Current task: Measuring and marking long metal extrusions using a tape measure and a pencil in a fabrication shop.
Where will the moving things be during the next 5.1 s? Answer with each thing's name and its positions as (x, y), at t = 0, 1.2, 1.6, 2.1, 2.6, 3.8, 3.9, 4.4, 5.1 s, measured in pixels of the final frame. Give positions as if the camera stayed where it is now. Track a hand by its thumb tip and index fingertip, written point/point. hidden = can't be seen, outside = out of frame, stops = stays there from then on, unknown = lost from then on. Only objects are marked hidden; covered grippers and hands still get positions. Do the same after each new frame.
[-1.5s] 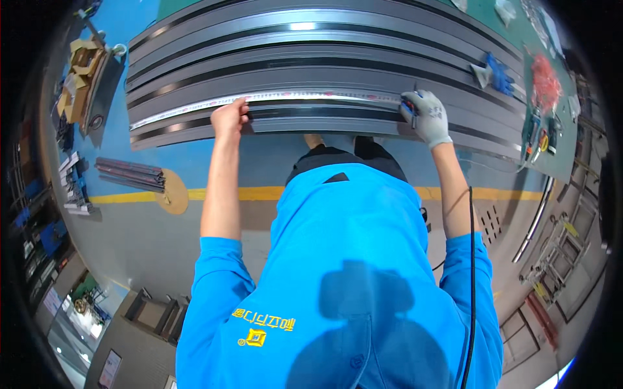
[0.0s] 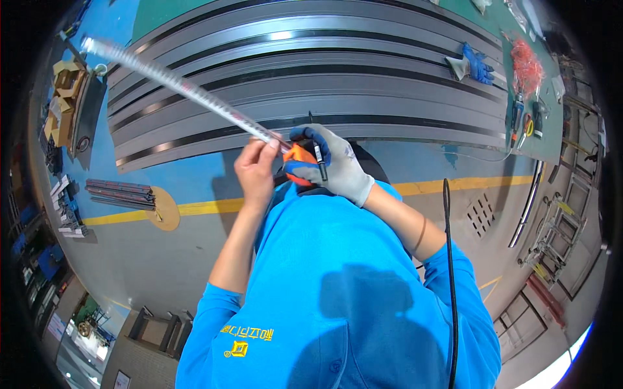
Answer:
orange tape measure: (300, 163) hidden (274, 172) (312, 175) (403, 151) (498, 141) (501, 143) (532, 134) (554, 132)
black marker pen: (319, 158) (339, 117) (339, 119) (419, 116) (487, 129) (481, 154) (484, 158) hidden hidden
blue and grey work glove: (471, 66) (471, 66) (471, 66) (471, 66) (471, 66) (471, 66) (471, 66) (471, 66) (505, 90)
right hand: (303, 159)/(303, 129) (323, 116)/(326, 108) (324, 116)/(325, 110) (413, 101)/(405, 89) (480, 108)/(475, 95) (478, 145)/(480, 137) (480, 150)/(483, 141) (526, 133)/(528, 133) (522, 109)/(519, 93)

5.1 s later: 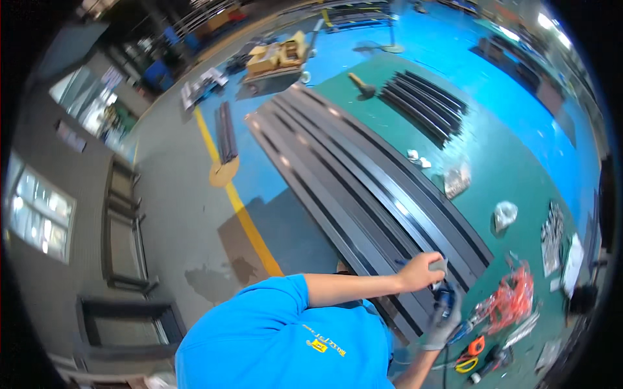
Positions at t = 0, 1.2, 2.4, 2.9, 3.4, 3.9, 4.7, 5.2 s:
black marker pen: hidden hidden (197, 159) (203, 152) (208, 147) (212, 142) (209, 136) hidden
long dark metal extrusion: (219, 134) (219, 134) (219, 134) (219, 134) (219, 134) (218, 143) (204, 130) (200, 115)
blue and grey work glove: (438, 273) (200, 228) (191, 162) (195, 152) hidden hidden hidden hidden
left hand: (440, 274)/(440, 270) (203, 227)/(206, 227) (195, 159)/(195, 160) (197, 153)/(203, 151) (185, 134)/(188, 137) (221, 160)/(219, 164) (202, 136)/(203, 138) (183, 147)/(183, 145)
right hand: (443, 297)/(451, 284) (207, 245)/(206, 242) (194, 163)/(196, 162) (187, 151)/(189, 150) (183, 145)/(185, 144) (212, 144)/(214, 143) (208, 136)/(210, 135) (199, 122)/(202, 117)

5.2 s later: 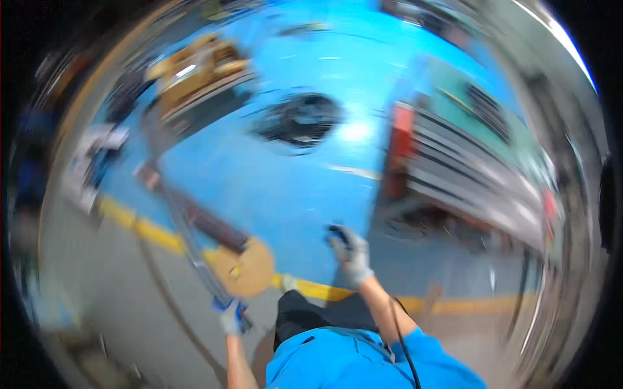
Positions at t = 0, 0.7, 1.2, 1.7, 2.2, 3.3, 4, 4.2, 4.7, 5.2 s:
black marker pen: hidden hidden (536, 207) (535, 220) (533, 229) (532, 208) stops
long dark metal extrusion: (177, 214) (383, 62) (488, 178) (492, 211) (500, 228) (500, 227) (498, 225) (496, 225) (497, 227) (498, 239)
left hand: (235, 301)/(221, 295) (425, 277)/(423, 265) (481, 260)/(480, 248) (502, 282)/(497, 269) (524, 255)/(519, 256) (530, 242)/(529, 232) (528, 231)/(526, 219) (528, 231)/(526, 219) (527, 231)/(526, 219) (532, 224)/(526, 219)
right hand: (331, 241)/(331, 228) (571, 278)/(571, 273) (536, 203)/(534, 200) (525, 211)/(523, 211) (533, 227)/(531, 225) (530, 210)/(532, 201) (530, 211)/(532, 202) unknown

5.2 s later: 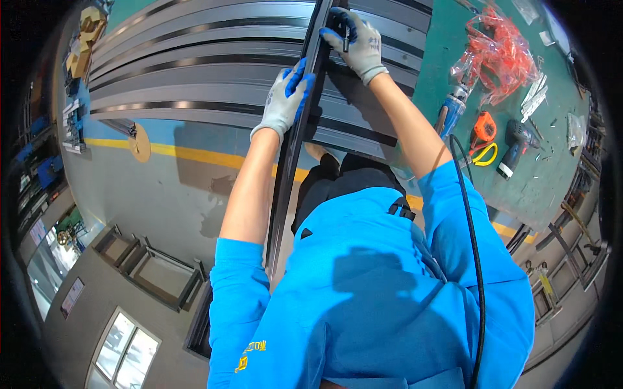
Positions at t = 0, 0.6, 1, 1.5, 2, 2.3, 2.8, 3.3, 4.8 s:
black marker pen: (347, 35) (348, 33) (347, 34) (348, 34) (348, 35) (347, 35) (349, 35) (350, 31) (347, 12)
long dark metal extrusion: (303, 97) (304, 104) (303, 102) (304, 102) (305, 102) (304, 100) (307, 90) (312, 65) (316, 48)
left hand: (310, 77)/(304, 61) (315, 77)/(307, 61) (314, 77)/(307, 61) (315, 77)/(307, 62) (316, 77)/(308, 62) (314, 78)/(306, 62) (313, 55)/(307, 36) (312, 60)/(307, 41) (320, 64)/(311, 44)
right hand: (318, 34)/(332, 11) (329, 30)/(336, 12) stops

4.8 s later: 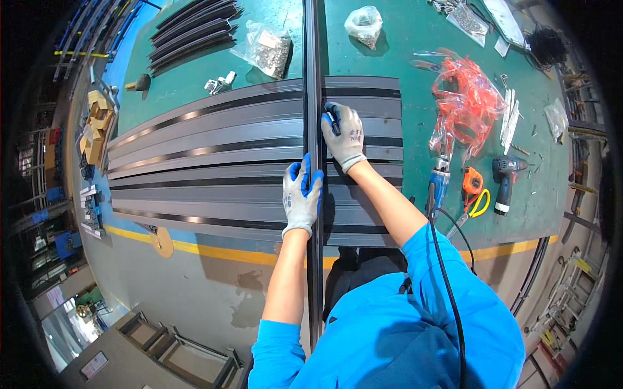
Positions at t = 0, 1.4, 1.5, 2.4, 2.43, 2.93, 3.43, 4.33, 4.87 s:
black marker pen: (332, 121) (330, 123) (330, 124) (341, 169) (339, 170) (334, 169) (326, 143) (329, 171) (339, 206)
long dark metal extrusion: (313, 160) (314, 155) (314, 156) (313, 168) (312, 169) (313, 173) (313, 171) (313, 170) (313, 182)
right hand: (325, 119)/(330, 105) (322, 124)/(328, 109) (322, 123)/(327, 109) (337, 171)/(341, 157) (335, 174)/(339, 160) (326, 171)/(331, 157) (321, 144)/(326, 129) (324, 170)/(327, 155) (337, 212)/(337, 196)

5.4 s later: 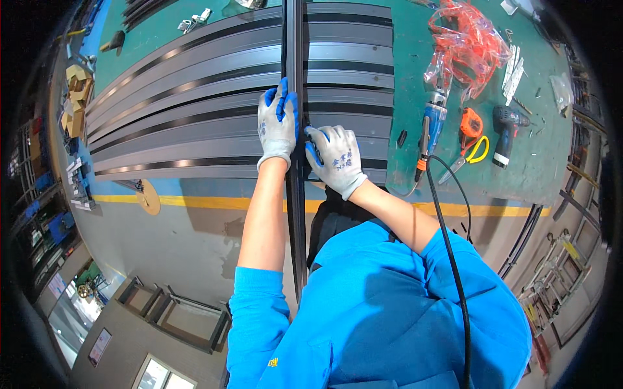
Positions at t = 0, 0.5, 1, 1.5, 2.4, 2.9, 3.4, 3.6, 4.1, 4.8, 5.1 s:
black marker pen: (314, 149) (308, 146) (312, 171) (324, 191) (314, 185) (313, 196) (333, 143) (333, 115) (327, 115) (352, 128) (359, 130)
long dark metal extrusion: (294, 113) (295, 120) (295, 126) (295, 140) (296, 135) (295, 135) (294, 117) (294, 112) (297, 108) (194, 148) (183, 173)
right hand: (313, 148)/(311, 130) (306, 145)/(307, 129) (311, 167)/(309, 152) (325, 194)/(322, 179) (316, 187)/(311, 172) (316, 200)/(310, 187) (330, 152)/(329, 134) (328, 123)/(330, 104) (324, 118)/(325, 99) (346, 133)/(345, 114) (348, 143)/(348, 125)

